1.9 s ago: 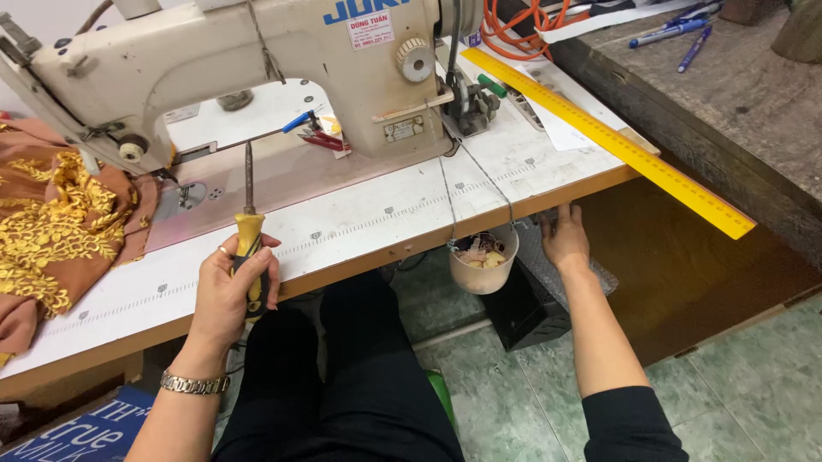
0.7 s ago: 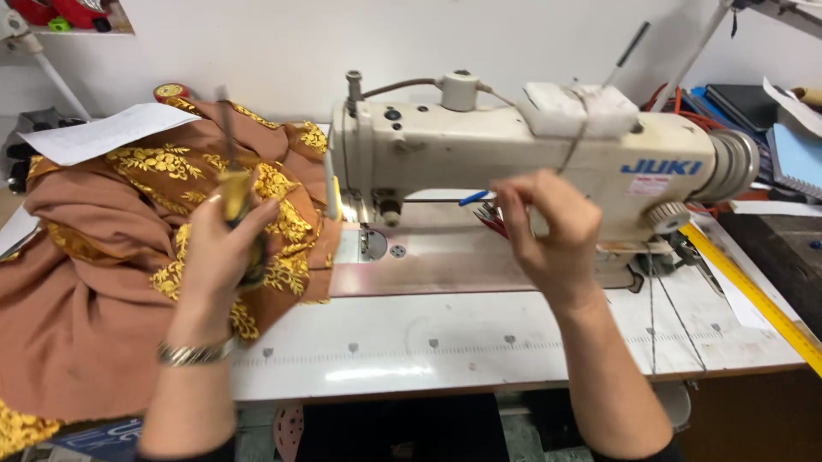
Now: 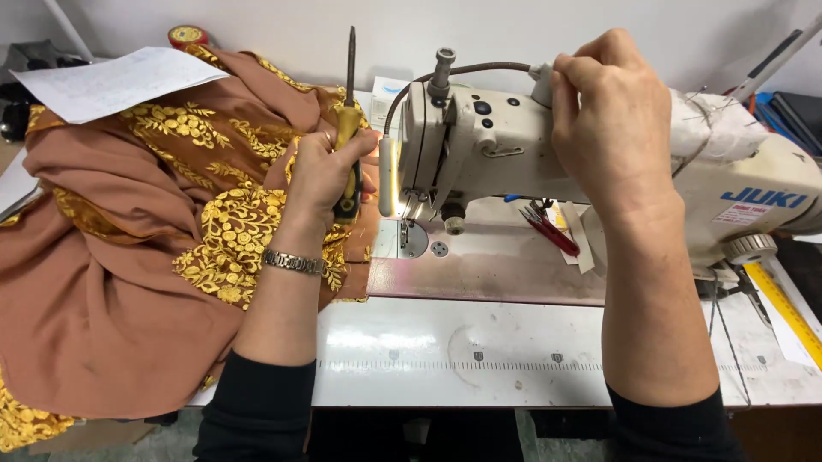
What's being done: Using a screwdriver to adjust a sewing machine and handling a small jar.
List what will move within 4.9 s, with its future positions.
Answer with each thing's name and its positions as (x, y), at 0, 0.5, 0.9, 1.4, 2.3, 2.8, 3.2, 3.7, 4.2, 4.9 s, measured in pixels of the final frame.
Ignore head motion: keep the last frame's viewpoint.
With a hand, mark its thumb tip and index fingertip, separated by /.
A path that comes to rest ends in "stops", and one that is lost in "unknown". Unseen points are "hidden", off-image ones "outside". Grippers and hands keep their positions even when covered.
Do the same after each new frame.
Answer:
yellow and black screwdriver: (348, 124) (351, 132) (342, 131) (346, 136) (273, 170) (309, 185) (326, 203) (329, 207) (334, 209) (331, 213)
blue-handled snips: (514, 199) (514, 199) (514, 199) (514, 199) (514, 199) (514, 199) (514, 199) (516, 202) (546, 283) (549, 268)
red-handled snips: (551, 230) (551, 230) (551, 230) (551, 230) (551, 230) (551, 230) (551, 230) (554, 239) (557, 293) (568, 276)
small metal presser foot: hidden hidden hidden hidden hidden hidden hidden hidden (534, 254) (493, 250)
left hand: (378, 132)/(368, 149) (383, 144)/(384, 144) (382, 150)/(378, 143) (388, 157)/(384, 147) (285, 204)/(292, 168) (316, 204)/(315, 198) (307, 246)/(318, 207) (308, 240)/(322, 206) (317, 237)/(326, 202) (311, 234)/(322, 203)
right hand: (555, 72)/(555, 73) (559, 77)/(552, 65) (560, 75)/(552, 61) (565, 74)/(554, 63) (486, 292)/(497, 303) (510, 234)/(509, 246) (545, 197)/(548, 190) (538, 209)/(526, 204) (539, 249)/(526, 243) (458, 249)/(481, 249)

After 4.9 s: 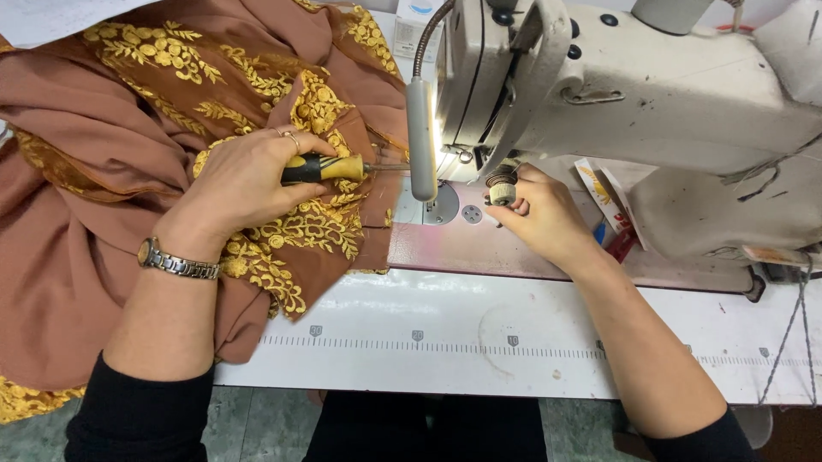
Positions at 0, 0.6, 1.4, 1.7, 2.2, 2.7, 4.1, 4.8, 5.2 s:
small metal presser foot: (533, 216) (493, 211) (494, 212) (494, 212) (493, 212) (493, 213) hidden hidden hidden
left hand: (321, 192)/(333, 155) (326, 184)/(332, 163) (333, 188)/(333, 151) (333, 185)/(332, 151) (331, 186)/(332, 150) (335, 192)/(335, 154) (338, 181)/(336, 155) (336, 179)/(332, 154) (325, 177)/(317, 148)
right hand: (491, 212)/(519, 214) (484, 198)/(491, 200) (490, 200)/(502, 205) (491, 201)/(500, 198) (491, 201)/(497, 197) (491, 201)/(495, 196) (491, 197)/(520, 203) (485, 193)/(518, 202) (489, 196)/(513, 202)

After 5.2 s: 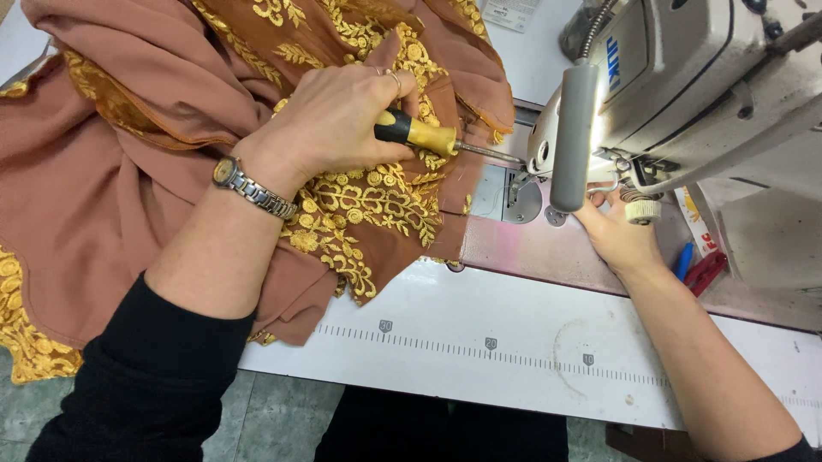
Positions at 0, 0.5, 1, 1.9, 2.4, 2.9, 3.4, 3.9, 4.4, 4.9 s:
left hand: (405, 153)/(402, 118) (395, 144)/(401, 124) (406, 164)/(401, 132) (402, 161)/(405, 127) (403, 161)/(403, 124) (403, 165)/(408, 122) (431, 169)/(404, 127) (425, 185)/(407, 137) (421, 171)/(400, 133) (421, 169)/(400, 131)
right hand: (568, 194)/(595, 205) (564, 189)/(597, 205) (560, 185)/(584, 203) (560, 187)/(585, 206) (560, 188)/(579, 202) (562, 186)/(586, 201) (555, 188)/(591, 204) (557, 185)/(569, 193) (549, 187)/(590, 202) (550, 187)/(590, 201)

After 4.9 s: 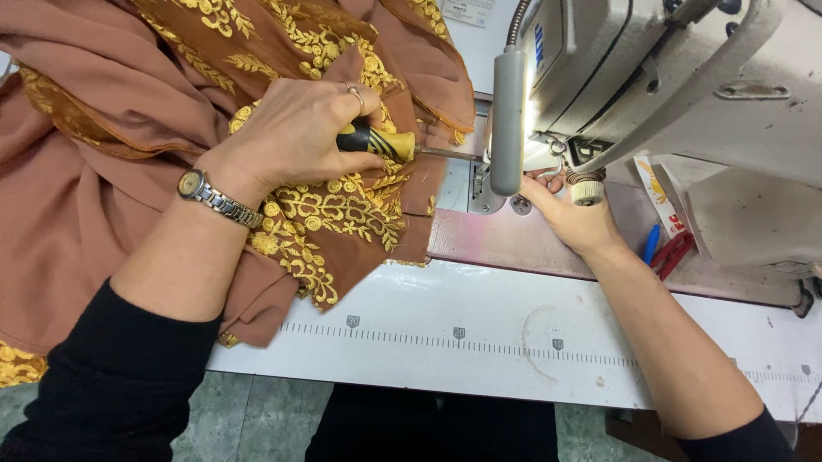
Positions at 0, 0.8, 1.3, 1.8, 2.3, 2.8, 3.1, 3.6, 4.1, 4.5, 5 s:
left hand: (381, 166)/(358, 130) (384, 159)/(362, 126) (384, 158)/(367, 123) (379, 163)/(364, 130) (370, 172)/(367, 129) (376, 169)/(369, 135) (381, 159)/(375, 138) stops
right hand: (514, 178)/(553, 189) (513, 177)/(553, 191) (513, 179)/(539, 189) (513, 178)/(548, 190) (506, 174)/(505, 154) (518, 178)/(526, 170) (532, 184)/(544, 174) (516, 178)/(530, 164) (505, 166)/(520, 149) stops

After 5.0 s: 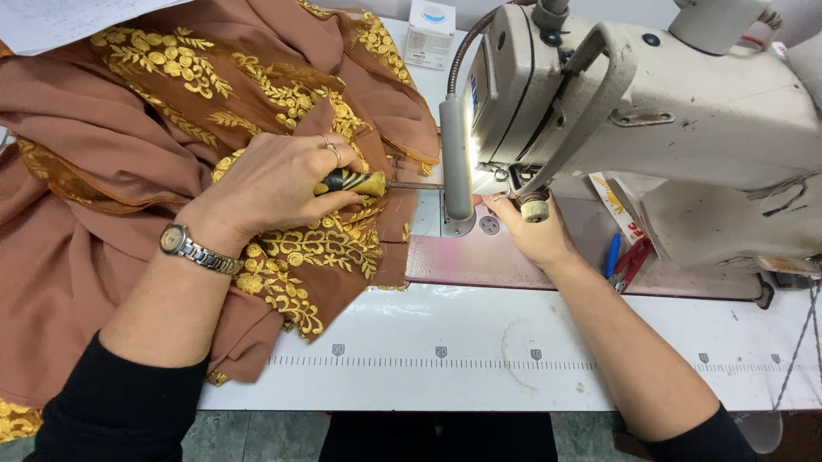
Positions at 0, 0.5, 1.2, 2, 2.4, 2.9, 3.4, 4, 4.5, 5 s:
left hand: (360, 197)/(353, 179) (359, 196)/(354, 176) (351, 200)/(345, 170) (362, 185)/(340, 185) (356, 199)/(344, 173) (353, 199)/(344, 173) (366, 190)/(342, 178) (346, 193)/(344, 160) (357, 194)/(344, 178) (346, 186)/(342, 166)
right hand: (475, 196)/(484, 177) (480, 193)/(481, 184) (476, 196)/(486, 175) (475, 197)/(489, 170) (478, 197)/(491, 169) (481, 199)/(491, 175) (480, 197)/(489, 169) (476, 197)/(489, 169) (443, 268)/(437, 263) (390, 244)/(393, 234)

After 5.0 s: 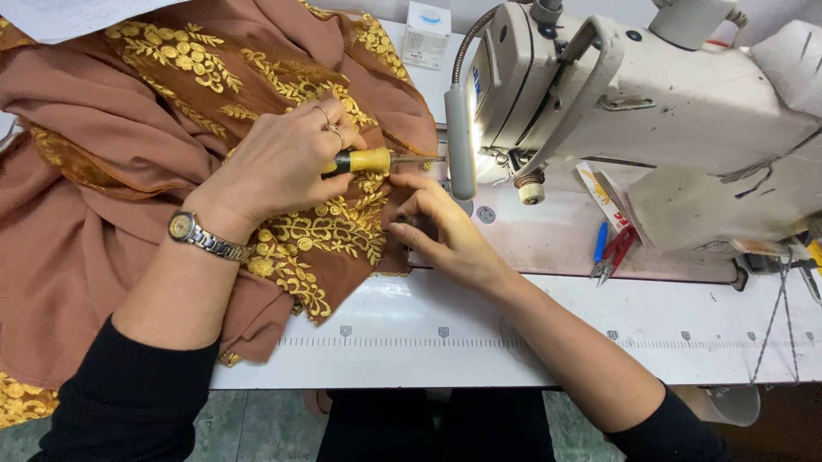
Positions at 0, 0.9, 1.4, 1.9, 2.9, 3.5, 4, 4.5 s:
yellow and black screwdriver: (372, 160) (358, 149) (359, 149) (358, 153) (382, 126) (359, 172) (368, 180) (368, 186)
brown fabric with gold embroidery: (177, 171) (173, 175) (176, 170) (175, 172) (118, 185) (141, 191) stops
left hand: (350, 175)/(346, 156) (333, 164)/(340, 140) (341, 168)/(346, 146) (340, 170)/(346, 151) (376, 135)/(380, 148) (342, 206)/(338, 176) (347, 204)/(353, 180) (346, 208)/(346, 186)
right hand: (393, 229)/(396, 220) (393, 183)/(379, 185) (396, 172)/(381, 173) (395, 170)/(377, 176) (233, 289)/(241, 294) (504, 188)/(509, 199) (491, 184)/(496, 177) (493, 185)/(498, 180)

